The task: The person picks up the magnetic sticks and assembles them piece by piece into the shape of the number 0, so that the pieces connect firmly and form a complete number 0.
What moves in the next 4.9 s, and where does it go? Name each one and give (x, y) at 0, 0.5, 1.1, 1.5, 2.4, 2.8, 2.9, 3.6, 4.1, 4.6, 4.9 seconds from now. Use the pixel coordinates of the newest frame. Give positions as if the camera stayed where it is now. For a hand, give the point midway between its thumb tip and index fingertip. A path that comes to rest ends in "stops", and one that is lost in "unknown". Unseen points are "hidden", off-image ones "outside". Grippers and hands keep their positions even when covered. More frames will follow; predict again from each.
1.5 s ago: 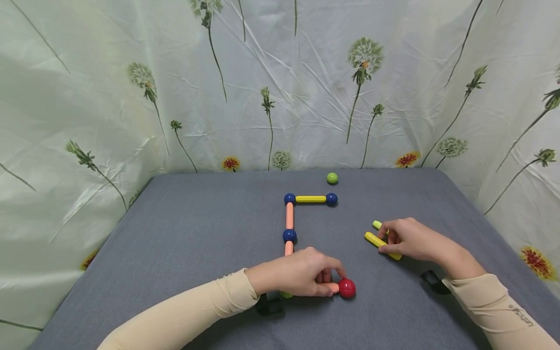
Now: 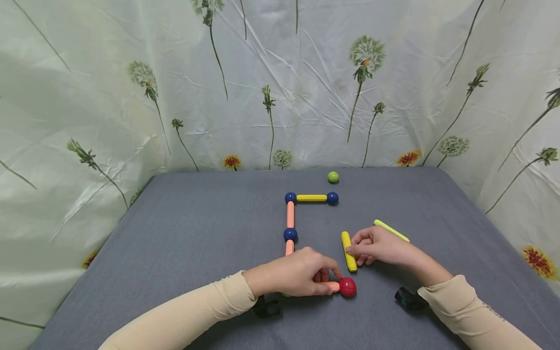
left hand: (335, 289) (334, 289) (334, 289) (334, 289) (335, 289) (335, 289) (335, 289) (337, 287) (330, 262) (317, 226) (310, 213)
right hand: (347, 254) (344, 257) (343, 258) (343, 259) (342, 260) (341, 259) (341, 259) (342, 258) (346, 255) (352, 230) (354, 209)

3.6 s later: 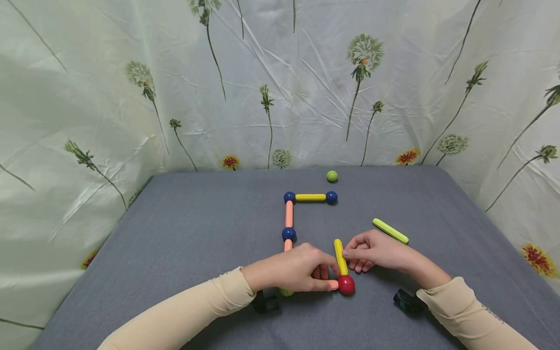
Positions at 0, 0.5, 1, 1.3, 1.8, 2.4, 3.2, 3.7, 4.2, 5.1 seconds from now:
left hand: (336, 286) (329, 262) (316, 225) (309, 212) (306, 198) stops
right hand: (341, 257) (345, 255) (350, 229) (353, 208) (347, 187) (336, 178) (329, 175) (328, 176) (329, 177) (334, 180)

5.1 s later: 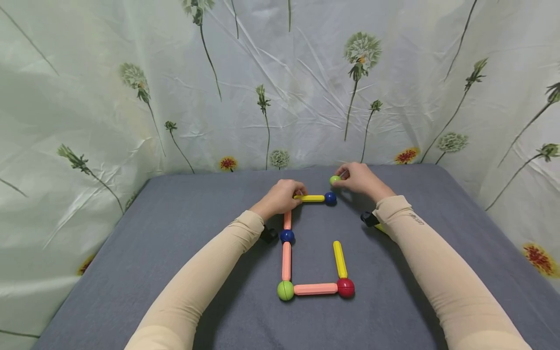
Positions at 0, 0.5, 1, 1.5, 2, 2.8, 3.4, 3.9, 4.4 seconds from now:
green magnetic ball: (335, 181) (341, 187) (341, 196) (339, 207) (337, 221) (336, 228) stops
left hand: (302, 199) (303, 200) (302, 200) (304, 202) (304, 203) (312, 218) (323, 258) (332, 286) (332, 293)
right hand: (332, 180) (338, 187) (338, 197) (336, 209) (335, 223) (332, 231) stops

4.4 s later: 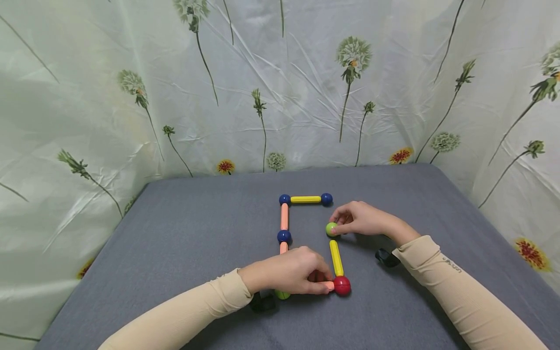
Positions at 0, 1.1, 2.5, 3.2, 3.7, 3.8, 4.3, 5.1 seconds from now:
left hand: (328, 291) (335, 287) (343, 288) (331, 255) (306, 211) (303, 206) (297, 200) (296, 200)
right hand: (330, 232) (330, 234) (332, 235) (341, 225) (361, 221) (365, 222) (374, 228) (377, 231)

